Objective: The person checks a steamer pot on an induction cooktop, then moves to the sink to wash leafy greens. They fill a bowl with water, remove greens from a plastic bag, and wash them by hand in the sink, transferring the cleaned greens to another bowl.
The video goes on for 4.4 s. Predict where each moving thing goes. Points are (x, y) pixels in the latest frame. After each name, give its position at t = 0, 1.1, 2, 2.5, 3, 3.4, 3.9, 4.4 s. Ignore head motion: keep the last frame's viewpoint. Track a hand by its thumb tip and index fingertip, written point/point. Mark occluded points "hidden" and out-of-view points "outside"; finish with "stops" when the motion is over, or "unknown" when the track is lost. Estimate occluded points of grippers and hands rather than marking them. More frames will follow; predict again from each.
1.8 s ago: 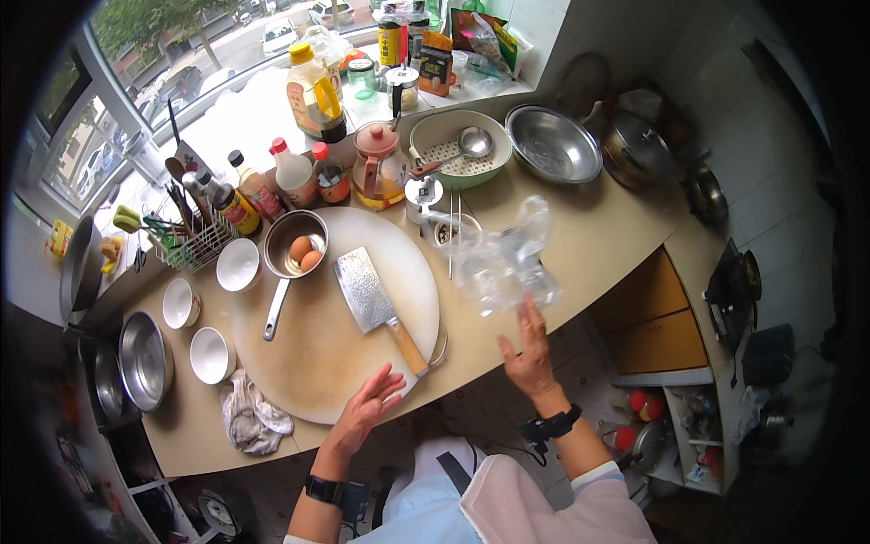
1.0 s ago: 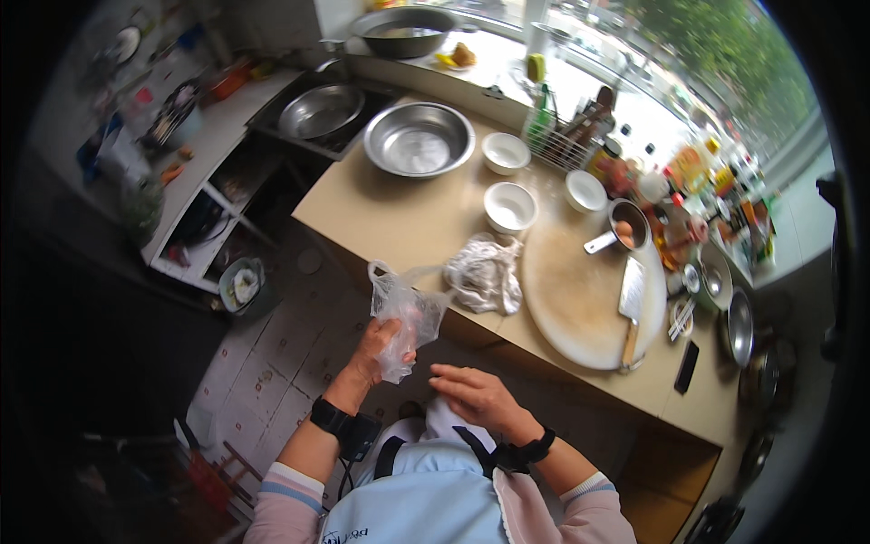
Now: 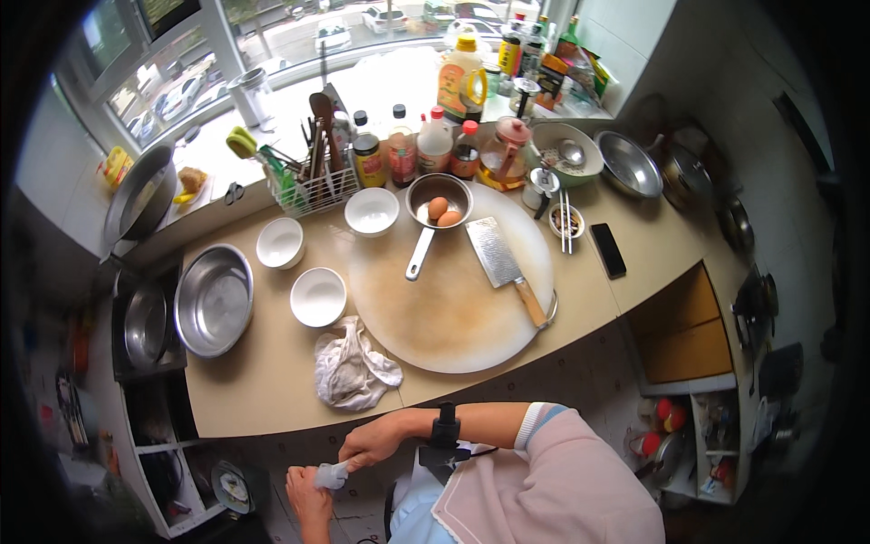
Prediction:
empty clear plastic bag: (330, 476) outside (193, 540) hidden hidden hidden hidden hidden
plastic bag of leafy greens: (125, 504) (125, 504) (125, 504) (125, 504) (125, 501) (119, 499) (86, 434) (83, 371)
stainless steel bowl: (213, 299) (213, 299) (213, 299) (213, 299) (213, 299) (213, 299) (214, 301) (191, 310)
left hand: (321, 481)/(318, 476) outside (192, 541)/(192, 532) outside/(183, 542) (108, 490)/(107, 485) unknown
right hand: (350, 473)/(346, 470) outside (193, 540)/(187, 533) (194, 528)/(180, 508) (186, 489)/(186, 478) (197, 408)/(204, 403) (233, 336)/(238, 337) (217, 351)/(221, 351)

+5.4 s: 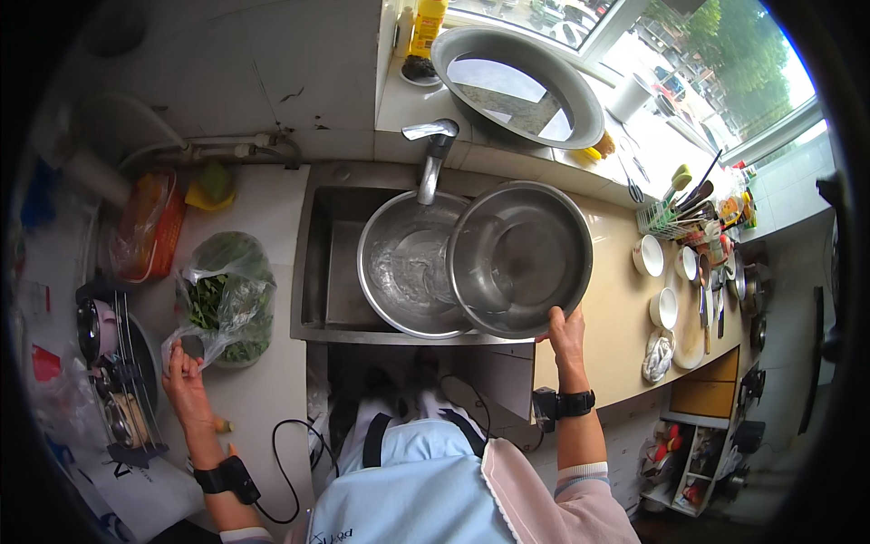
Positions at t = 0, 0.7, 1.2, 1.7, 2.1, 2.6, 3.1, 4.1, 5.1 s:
stainless steel bowl: (519, 260) (523, 237) (538, 254) (596, 250) (622, 111) (567, 74) (533, 86) (572, 162) (525, 258)
left hand: (175, 350)/(179, 340) (186, 362)/(176, 341) (183, 364)/(170, 341) (184, 357)/(172, 332) (184, 362)/(171, 342) (189, 380)/(175, 365) (188, 388)/(174, 373) (187, 363)/(175, 343) (187, 364)/(174, 342)
right hand: (555, 310)/(562, 290) (565, 305)/(593, 280) (554, 317)/(552, 312) (597, 315)/(591, 311) (639, 172)/(636, 171) (594, 107)/(621, 91) (568, 115)/(568, 112) (632, 228)/(624, 235) (564, 300)/(571, 275)

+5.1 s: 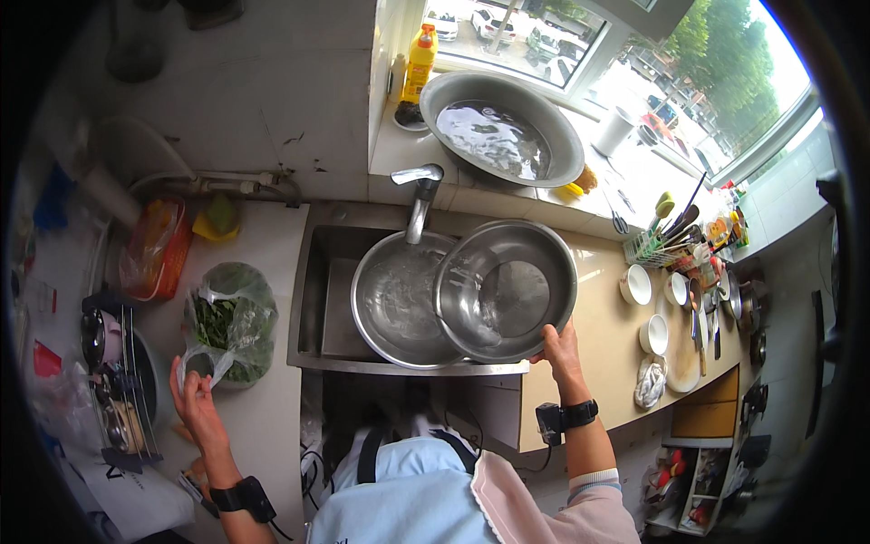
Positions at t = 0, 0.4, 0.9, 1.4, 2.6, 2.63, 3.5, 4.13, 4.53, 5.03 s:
plastic bag of leafy greens: (230, 325) (231, 325) (231, 324) (231, 325) (227, 324) (228, 324) (228, 326) (224, 370) stops
stainless steel bowl: (506, 291) (510, 282) (515, 255) (442, 320) (579, 299) (581, 298) (573, 301) stops
bunch of leafy greens: hidden hidden hidden hidden hidden hidden hidden (246, 356) (228, 366) (246, 356)
left hand: (190, 378)/(178, 358) (192, 376)/(181, 356) (194, 375)/(183, 355) (190, 379)/(180, 358) (198, 363)/(201, 365) (198, 365)/(200, 367) (199, 379)/(208, 385) (210, 415)/(207, 407) (206, 415)/(201, 404) (208, 422)/(168, 425)
right hand: (547, 330)/(554, 306) (553, 325)/(572, 294) (562, 326)/(594, 291) (516, 361)/(526, 330) (577, 339)/(569, 338) (579, 338)/(571, 336) (305, 348)/(296, 341) (263, 401)/(227, 366) (240, 358)/(214, 345) (249, 343)/(232, 320)

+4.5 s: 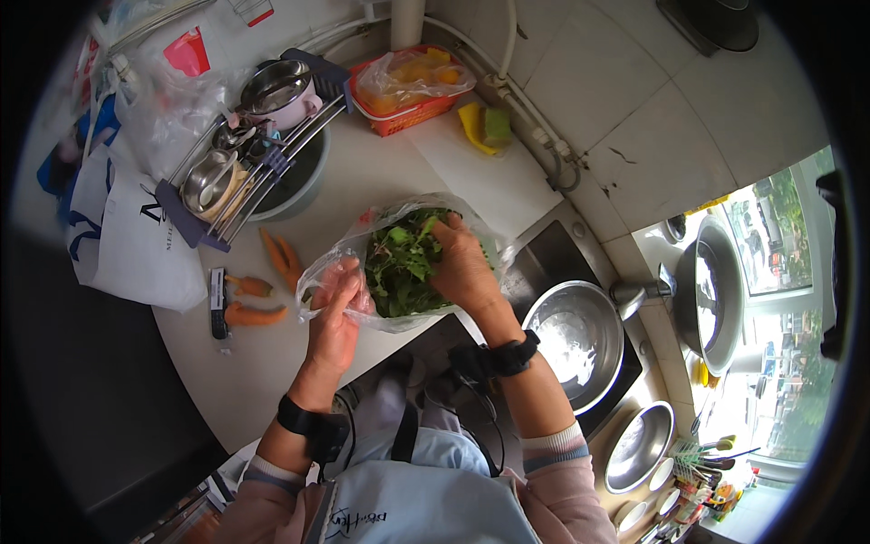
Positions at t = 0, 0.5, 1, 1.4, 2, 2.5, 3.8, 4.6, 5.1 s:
bunch of leafy greens: (411, 256) (425, 259) (443, 244) (423, 232) (423, 239) (430, 243) (429, 266) (443, 258) (450, 258)
left hand: (353, 280)/(356, 263) (370, 300)/(312, 257) (425, 278)/(397, 223) (417, 246)/(413, 221) (395, 262)/(387, 221) (416, 237)/(406, 220) (313, 438)/(309, 439) (397, 372)/(403, 327) (428, 250)/(429, 245)
right hand: (433, 263)/(421, 229) (444, 256)/(449, 222) (456, 225)/(450, 219) (414, 255)/(440, 201) (427, 267)/(435, 221) (430, 278)/(443, 230) (449, 282)/(470, 225) (489, 235)/(485, 233) (464, 260)/(467, 237)

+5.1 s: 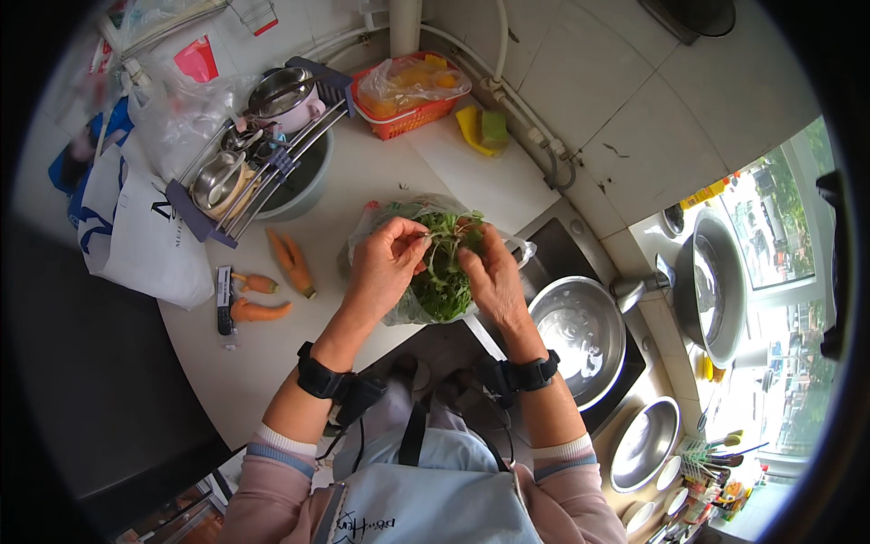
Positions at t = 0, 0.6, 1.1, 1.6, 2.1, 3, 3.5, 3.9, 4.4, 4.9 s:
bunch of leafy greens: (447, 249) (442, 247) (430, 261) (420, 247) (415, 246) (425, 249) (433, 247) (436, 248) (433, 247) (429, 253)
left hand: (426, 241)/(426, 237) (386, 312)/(377, 258) (404, 254)/(399, 245) (343, 223)/(346, 220) (383, 234)/(388, 229) (405, 236)/(408, 228) (402, 286)/(391, 272) (406, 273)/(399, 260) (382, 269)/(384, 266) (368, 266)/(373, 266)
right hand: (460, 250)/(463, 228) (481, 218)/(478, 203) (455, 245)/(449, 231) (482, 228)/(477, 219) (407, 274)/(422, 218) (419, 241)/(425, 220) (449, 226)/(449, 217) (455, 225)/(451, 218) stops

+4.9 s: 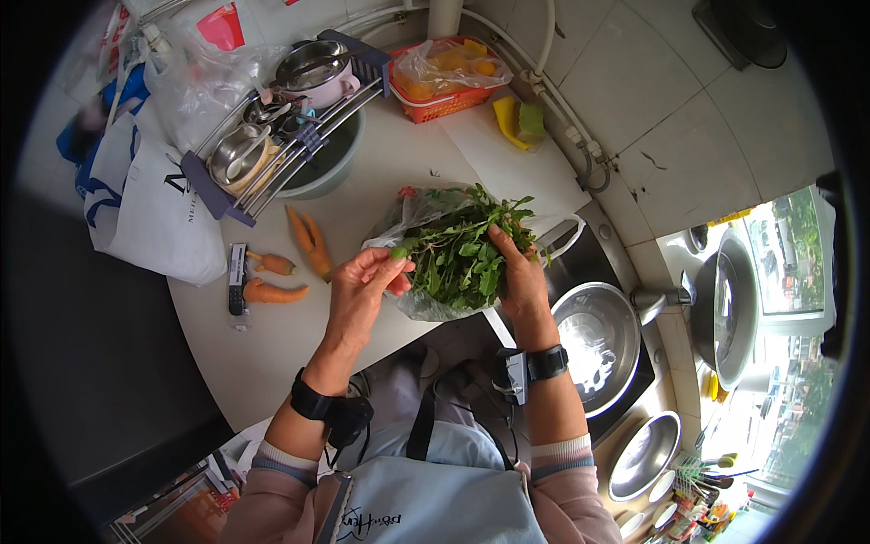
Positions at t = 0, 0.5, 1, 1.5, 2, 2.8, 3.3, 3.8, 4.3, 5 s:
bunch of leafy greens: (464, 249) (479, 249) (489, 237) (507, 225) (673, 294) (588, 339) stops
bunch of leafy greens: hidden hidden hidden hidden (472, 262) (472, 262) (446, 252) (462, 247) (481, 236) (486, 229)
left hand: (400, 259)/(404, 258) (368, 307)/(372, 310) (322, 420)/(320, 420) (339, 404)/(340, 399) (410, 365)/(426, 355) (380, 299)/(400, 300) (367, 315)/(388, 316) (373, 306)/(397, 308) (437, 274)/(441, 242) (464, 282)/(472, 219)
right hand: (496, 227)/(489, 219) (509, 225)/(499, 217) (526, 218)/(514, 209) (566, 200)/(547, 194) (713, 310)/(704, 293) (498, 318)/(499, 284) (448, 275)/(436, 237) (491, 252)/(489, 227) (487, 234)/(488, 217) (501, 239)/(503, 214)

